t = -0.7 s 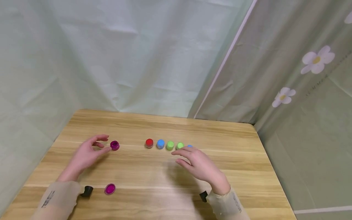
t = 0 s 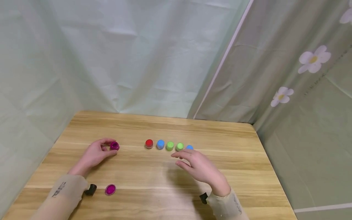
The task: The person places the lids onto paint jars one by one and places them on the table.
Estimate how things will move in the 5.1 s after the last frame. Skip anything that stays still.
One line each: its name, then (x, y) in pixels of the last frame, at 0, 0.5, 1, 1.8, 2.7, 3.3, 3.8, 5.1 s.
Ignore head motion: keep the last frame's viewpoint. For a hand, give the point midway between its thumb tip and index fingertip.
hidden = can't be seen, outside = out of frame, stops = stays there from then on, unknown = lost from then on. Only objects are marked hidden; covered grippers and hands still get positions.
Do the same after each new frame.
purple paint jar: (114, 146) (114, 146) (102, 144) (99, 140) (108, 144) (121, 146) (140, 149) (164, 152)
purple jar lid: (111, 189) (111, 189) (111, 189) hidden (135, 182) hidden hidden (184, 147)
left hand: (110, 146) (109, 147) (98, 145) (93, 141) (104, 145) (117, 148) (135, 151) (160, 153)
right hand: (168, 160) (167, 161) (146, 173) (97, 197) (124, 190) (157, 165) (176, 154) (176, 147)

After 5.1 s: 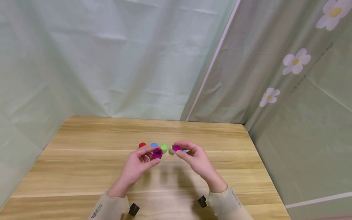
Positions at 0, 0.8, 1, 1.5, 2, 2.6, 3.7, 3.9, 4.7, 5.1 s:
purple paint jar: (157, 154) (161, 158) (161, 158) (162, 159) (163, 160) (163, 161) stops
purple jar lid: (177, 149) (170, 153) (169, 154) (167, 155) (166, 156) (166, 157) (166, 159) stops
left hand: (153, 155) (158, 159) (158, 159) (159, 161) stops
right hand: (168, 149) (162, 153) (161, 154) (159, 156) (159, 157) (158, 158) stops

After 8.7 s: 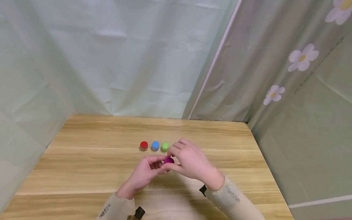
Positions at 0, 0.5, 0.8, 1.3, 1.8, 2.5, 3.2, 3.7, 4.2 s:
purple paint jar: (167, 163) (167, 166) (166, 164) (166, 164) (166, 163) (165, 163) (163, 159) (160, 156) (135, 147)
purple jar lid: (169, 161) (168, 163) (168, 162) (167, 162) (167, 161) (166, 160) (164, 157) (160, 154) (136, 145)
left hand: (163, 165) (162, 165) (163, 165) (162, 164) (162, 164) (160, 163) (159, 160) (155, 156) (133, 147)
right hand: (159, 163) (160, 164) (160, 165) (156, 165) (159, 163) (158, 161) (157, 159) (155, 154) (176, 145)

